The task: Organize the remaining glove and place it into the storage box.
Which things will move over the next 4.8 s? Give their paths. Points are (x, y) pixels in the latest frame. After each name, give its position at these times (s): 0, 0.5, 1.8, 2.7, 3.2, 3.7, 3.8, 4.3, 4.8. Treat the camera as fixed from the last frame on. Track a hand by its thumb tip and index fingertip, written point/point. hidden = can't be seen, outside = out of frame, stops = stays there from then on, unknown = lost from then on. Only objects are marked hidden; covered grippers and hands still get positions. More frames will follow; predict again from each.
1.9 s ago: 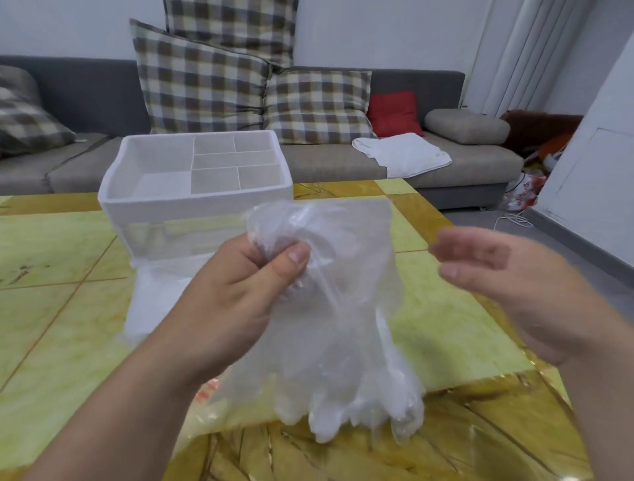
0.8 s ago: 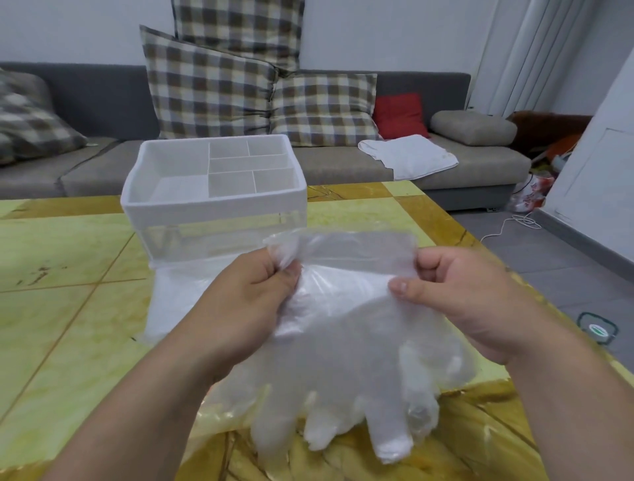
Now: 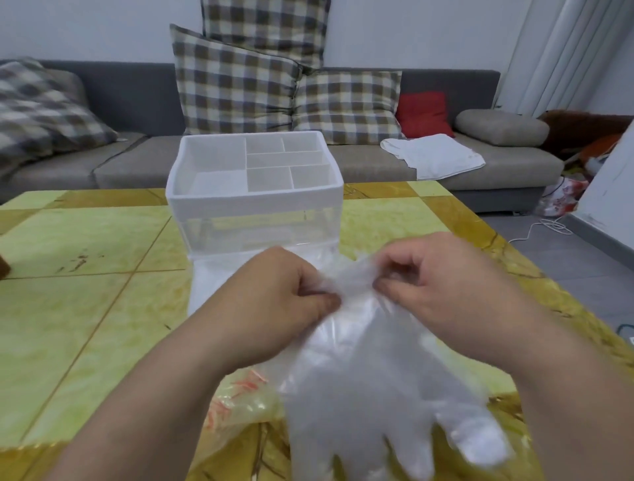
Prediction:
translucent plastic gloves: (362, 372) (246, 235) (258, 286) (263, 285) (266, 277) (268, 278) (268, 276) (262, 274) (269, 275)
left hand: (335, 295)/(307, 317) (210, 228)/(206, 265) (246, 288)/(269, 265) (253, 288)/(265, 264) (273, 301)/(262, 272) (279, 297)/(270, 254) (273, 296)/(268, 255) (274, 296)/(272, 269) (268, 300)/(268, 272)
right hand: (374, 281)/(373, 290) (300, 265)/(289, 272) (284, 280)/(284, 296) (287, 312)/(266, 289) (291, 299)/(291, 294) (291, 279)/(316, 299) (275, 288)/(331, 303) (279, 278)/(295, 297) (303, 275)/(304, 292)

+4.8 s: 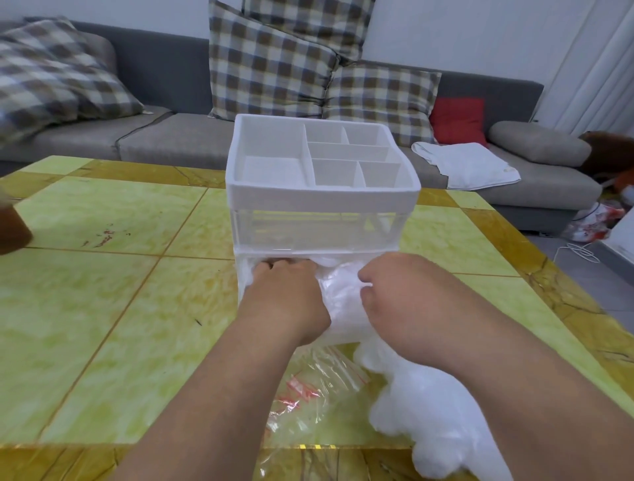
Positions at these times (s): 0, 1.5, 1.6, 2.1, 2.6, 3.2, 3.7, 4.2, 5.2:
translucent plastic gloves: (340, 288) (405, 308) stops
translucent plastic gloves: hidden (457, 388) (457, 388) (457, 388) (467, 390) (466, 380) (493, 376) (485, 373) (586, 318)
left hand: (314, 308)/(312, 275) (297, 265)/(313, 250) (353, 267)/(370, 254) (465, 388)/(441, 338) (471, 390)/(432, 347) (458, 391)/(434, 342) (466, 377)/(450, 334) (468, 422)/(457, 403) (551, 437)/(486, 356)
right hand: (368, 288)/(371, 309) (454, 274)/(443, 282) (505, 290)/(482, 296) (481, 382)/(479, 335) (509, 366)/(535, 404) (479, 429)/(472, 367) (541, 370)/(526, 376) (505, 395)/(511, 395) outside/(585, 304)

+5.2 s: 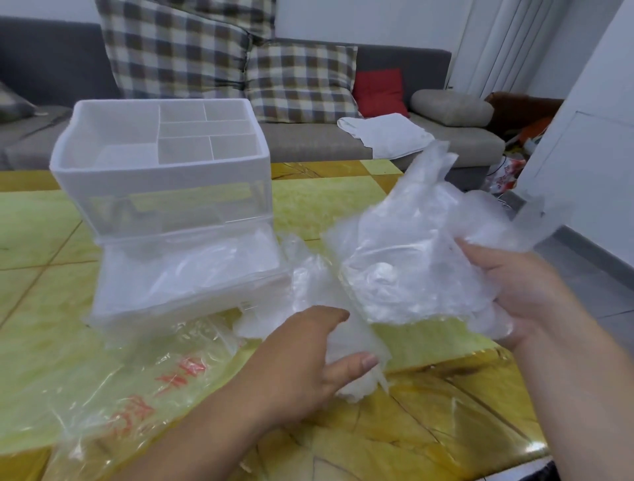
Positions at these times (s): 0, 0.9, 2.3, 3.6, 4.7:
translucent plastic gloves: (421, 253) (353, 247) (324, 320) (330, 334) (335, 307)
left hand: (379, 354)/(353, 302) (301, 258)/(302, 245) (258, 219)/(258, 234) (284, 277)/(291, 285) (301, 275)/(303, 282)
right hand: (445, 242)/(424, 242) (414, 286)/(401, 260) (346, 263)/(338, 269) (354, 284)/(346, 283) (354, 270)/(338, 271)

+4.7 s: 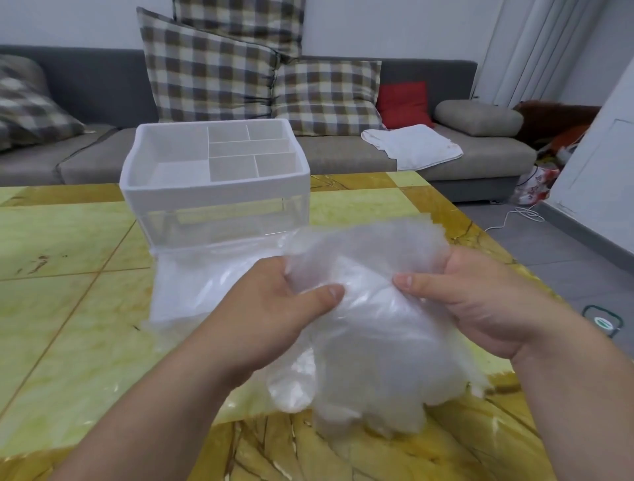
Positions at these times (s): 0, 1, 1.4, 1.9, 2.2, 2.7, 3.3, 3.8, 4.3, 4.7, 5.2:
translucent plastic gloves: (376, 317) (391, 181) (231, 217) (241, 222) (243, 212) (246, 229) (230, 251) (219, 254) (233, 253) (246, 281) (254, 282)
left hand: (347, 286)/(347, 292) (241, 222)/(254, 243) (203, 220)/(216, 237) (228, 238)/(234, 235) (217, 225)/(233, 213) (208, 238)/(211, 239) (165, 259)/(170, 267) (157, 243)/(162, 228) (210, 279)/(221, 280) (212, 283)/(230, 279) (230, 269)/(238, 260)
right hand: (396, 282)/(377, 282) (417, 180)/(416, 198) (247, 279)/(223, 262) (280, 277)/(257, 263) (294, 266)/(259, 234) (285, 296)/(258, 280) (249, 283)/(227, 283) (227, 284)/(249, 288) (224, 273)/(254, 294) (271, 286)/(239, 273) (258, 291)/(232, 273)

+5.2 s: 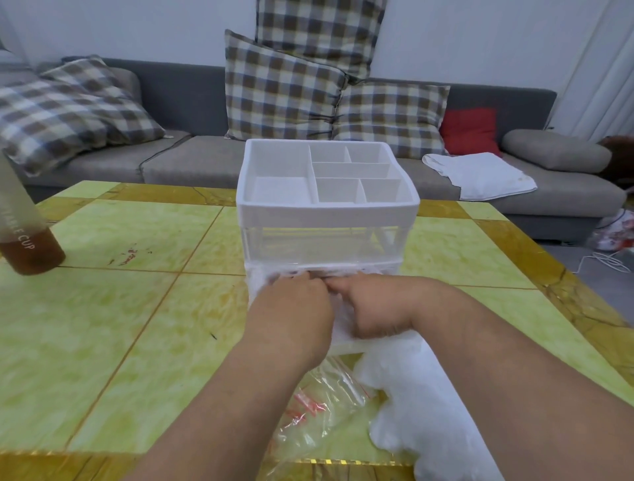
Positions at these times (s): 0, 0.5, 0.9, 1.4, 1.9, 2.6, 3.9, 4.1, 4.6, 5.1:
translucent plastic gloves: (341, 309) (345, 298) (336, 301) (342, 296) (335, 304) (338, 304) (334, 289) (330, 286) (348, 282) (346, 279)
clear plastic drawer: (342, 339) (342, 339) (342, 339) (342, 339) (342, 339) (336, 339) (342, 320) (341, 312) (356, 306) (354, 297)
left hand: (321, 293)/(326, 284) (349, 305)/(328, 275) (342, 319)/(333, 269) (357, 323)/(327, 274) (309, 294)/(314, 277) (292, 310)/(299, 286) (284, 311)/(301, 313) (290, 304)/(304, 306) (331, 313)/(347, 285) (343, 297)/(326, 283)
right hand: (345, 320)/(315, 295) (365, 304)/(362, 312) (342, 315)/(337, 296) (370, 311)/(345, 308) (347, 318)/(327, 288) (396, 349)/(366, 335) (388, 319)/(362, 318) (383, 308)/(351, 293) (373, 308)/(350, 295) (370, 315)/(361, 296)

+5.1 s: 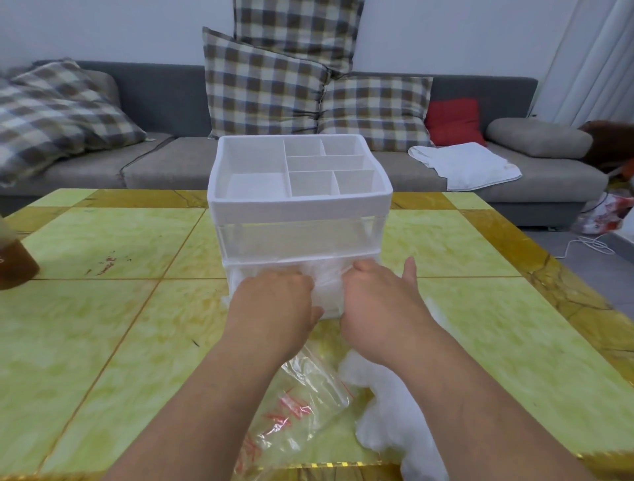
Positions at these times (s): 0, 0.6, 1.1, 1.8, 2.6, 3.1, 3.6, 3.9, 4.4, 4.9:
translucent plastic gloves: (328, 278) (335, 275) (304, 279) (310, 275) (325, 277) (311, 277) (311, 278) (312, 276) (258, 285) (253, 282)
clear plastic drawer: (329, 298) (334, 297) (301, 296) (307, 292) (314, 289) (303, 287) (304, 287) (307, 284) (258, 294) (255, 290)
left hand: (325, 297)/(309, 283) (330, 290)/(335, 269) (277, 318)/(270, 302) (283, 285)/(272, 282) (293, 293)/(295, 298) (273, 296)/(264, 277) (272, 297)/(263, 280) (288, 287)/(279, 271) (325, 302)/(352, 259) (317, 278)/(329, 281)
right hand: (353, 313)/(344, 294) (383, 279)/(340, 260) (338, 291)/(327, 286) (359, 277)/(358, 280) (364, 270)/(348, 268) (363, 262)/(368, 274) (357, 281)/(342, 259) (359, 280)/(340, 254) (362, 278)/(333, 266) (371, 263)/(376, 244)

